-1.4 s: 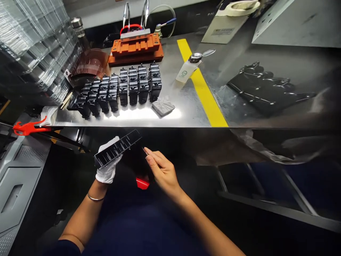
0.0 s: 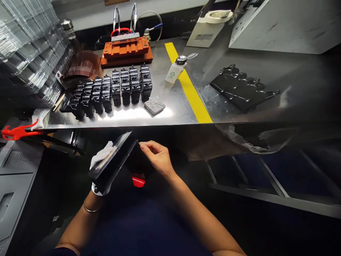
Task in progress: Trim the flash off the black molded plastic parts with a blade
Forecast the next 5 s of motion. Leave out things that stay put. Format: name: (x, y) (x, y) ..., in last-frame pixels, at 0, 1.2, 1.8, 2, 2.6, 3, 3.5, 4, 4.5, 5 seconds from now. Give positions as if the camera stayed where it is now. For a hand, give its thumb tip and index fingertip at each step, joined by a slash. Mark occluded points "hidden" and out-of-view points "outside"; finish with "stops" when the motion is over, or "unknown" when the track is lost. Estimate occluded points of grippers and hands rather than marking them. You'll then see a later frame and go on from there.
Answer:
black molded plastic housing: (113, 161) (94, 160) (92, 143) (95, 145) (113, 148) (115, 163) (117, 183) (124, 177) (126, 180) (128, 161)
slim trimming knife: (143, 145) (129, 149) (139, 154) (137, 156) (140, 168) (149, 135) (160, 142) (145, 142) (165, 152) (167, 154)
left hand: (112, 159)/(107, 155) (115, 148)/(105, 137) (101, 142)/(93, 136) (105, 146)/(91, 137) (112, 140)/(112, 141) unknown
right hand: (141, 145)/(138, 145) (126, 151)/(123, 151) (139, 156)/(135, 153) (135, 154)/(131, 151) (134, 172)/(129, 169) (144, 137)/(141, 135) (148, 154)/(143, 153) (141, 141)/(136, 144) (140, 149)/(139, 155) (140, 167)/(154, 162)

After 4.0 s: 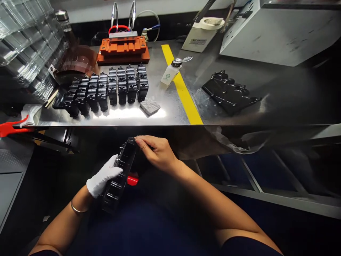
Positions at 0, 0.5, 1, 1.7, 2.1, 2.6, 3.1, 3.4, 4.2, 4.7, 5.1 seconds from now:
black molded plastic housing: (119, 176) (121, 179) (123, 160) (123, 161) (121, 164) (126, 172) (125, 168) (122, 174) (122, 169) (125, 173) (125, 155)
slim trimming knife: (141, 142) (159, 152) (161, 153) (150, 161) (160, 157) (161, 152) (148, 172) (149, 159) (151, 156) (153, 162) (144, 151)
left hand: (122, 168)/(126, 161) (128, 170)/(130, 162) (124, 174)/(110, 154) (123, 171)/(113, 153) (117, 169)/(114, 155) (117, 175)/(118, 161) (117, 171)/(118, 157) (118, 177)/(124, 159) (121, 171)/(124, 161) (119, 176)/(124, 164) (111, 150)/(101, 137)
right hand: (137, 141)/(131, 143) (136, 149)/(135, 154) (136, 166)/(149, 161) (143, 167)/(150, 164) (145, 157)/(149, 162) (142, 155)/(148, 160) (145, 176)/(160, 174) (137, 197)/(146, 170) (133, 183)/(148, 166) (142, 193)/(154, 175) (132, 155)/(136, 156)

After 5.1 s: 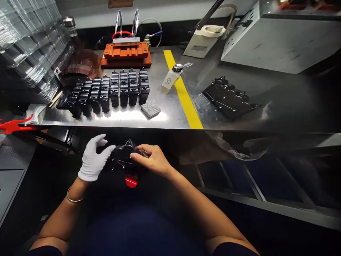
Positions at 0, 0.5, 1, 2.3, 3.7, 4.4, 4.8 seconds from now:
black molded plastic housing: (125, 156) (111, 154) (114, 156) (112, 158) (127, 173) (114, 152) (108, 150)
slim trimming knife: (143, 152) (138, 152) (138, 154) (139, 169) (158, 160) (145, 158) (147, 158)
left hand: (111, 151)/(103, 138) (110, 152)/(113, 147) (111, 154)/(115, 147) (112, 161)/(115, 149) (121, 169)/(127, 170) (114, 152)/(116, 143) (112, 150)/(114, 147)
right hand: (132, 156)/(135, 158) (139, 145)/(127, 142) (132, 151)/(130, 150) (128, 180)/(140, 173) (141, 169)/(137, 152) (133, 152)/(132, 156) (132, 154)/(134, 157)

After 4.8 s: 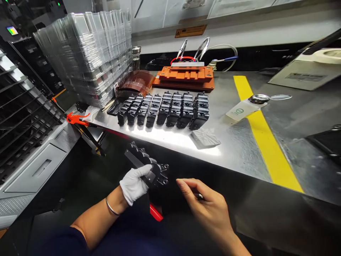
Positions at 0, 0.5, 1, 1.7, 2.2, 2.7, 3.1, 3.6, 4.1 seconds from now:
black molded plastic housing: (147, 166) (153, 177) (148, 169) (150, 176) (155, 184) (142, 166) (147, 169) stops
slim trimming knife: (196, 195) (177, 192) (186, 186) (198, 181) (196, 208) (169, 174) (172, 174) (172, 180) (172, 180)
left hand: (151, 167)/(153, 164) (154, 180)/(162, 171) (151, 172)/(155, 171) (147, 171)/(152, 168) (148, 172)/(156, 169) (140, 168)/(147, 158) (142, 168)/(149, 161) stops
right hand: (177, 182)/(176, 186) (166, 198)/(182, 203) (165, 190)/(176, 188) (178, 177)/(180, 183) (186, 207)/(194, 222) (170, 172)/(161, 178) (178, 174)/(164, 176) (173, 182)/(165, 182) (173, 181)/(165, 182)

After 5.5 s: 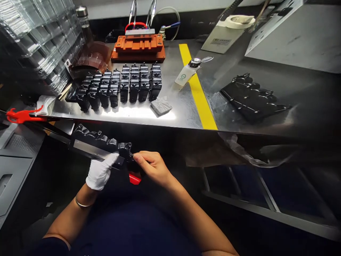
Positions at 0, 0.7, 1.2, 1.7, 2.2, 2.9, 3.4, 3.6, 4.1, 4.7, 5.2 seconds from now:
black molded plastic housing: (101, 146) (107, 148) (107, 149) (106, 147) (118, 153) (121, 153) (126, 155) (126, 155) (130, 152) (131, 181) (130, 173)
slim trimming knife: (135, 156) (143, 147) (151, 137) (159, 158) (163, 162) (167, 163) (165, 154) (163, 155) (147, 160) (144, 156) (142, 161)
left hand: (117, 152)/(112, 143) (122, 153)/(119, 151) (124, 158)/(122, 150) (123, 155)/(122, 151) (123, 152)/(127, 150) (123, 152)/(126, 151) (127, 156)/(130, 156) (128, 154)/(131, 154) (122, 147)/(122, 150) (134, 163)/(128, 169) (130, 156)/(126, 164)
right hand: (135, 156)/(135, 166) (142, 148)/(141, 149) (142, 140)/(147, 138) (137, 154)/(140, 161) (144, 171)/(152, 176) (143, 180)/(156, 184) (137, 176)/(153, 167) (139, 181)/(147, 167) (131, 160)/(133, 142) (137, 156)/(136, 157) (140, 161)/(144, 172)

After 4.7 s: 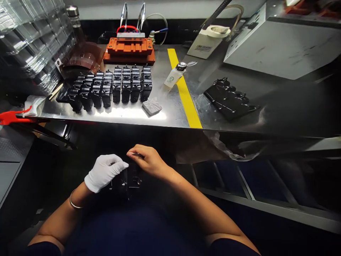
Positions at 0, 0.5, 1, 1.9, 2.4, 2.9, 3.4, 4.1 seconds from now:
black molded plastic housing: (124, 179) (123, 172) (122, 171) (125, 174) (124, 167) stops
slim trimming knife: (136, 155) (134, 160) (139, 162) (144, 167) (140, 158) (141, 161) (157, 156) (140, 162)
left hand: (127, 162)/(121, 168) (123, 155)/(119, 163) (123, 155)/(116, 163) (126, 156)/(118, 164) (122, 146)/(115, 161) (122, 144)/(121, 158) (121, 144)/(123, 157) (120, 144)/(120, 156)
right hand: (130, 155)/(129, 156) (133, 159)/(136, 170) (138, 162)/(141, 174) (134, 188)/(147, 177) (132, 168)/(139, 162) (140, 159)/(144, 170) (139, 152)/(139, 157) (139, 161)/(141, 171)

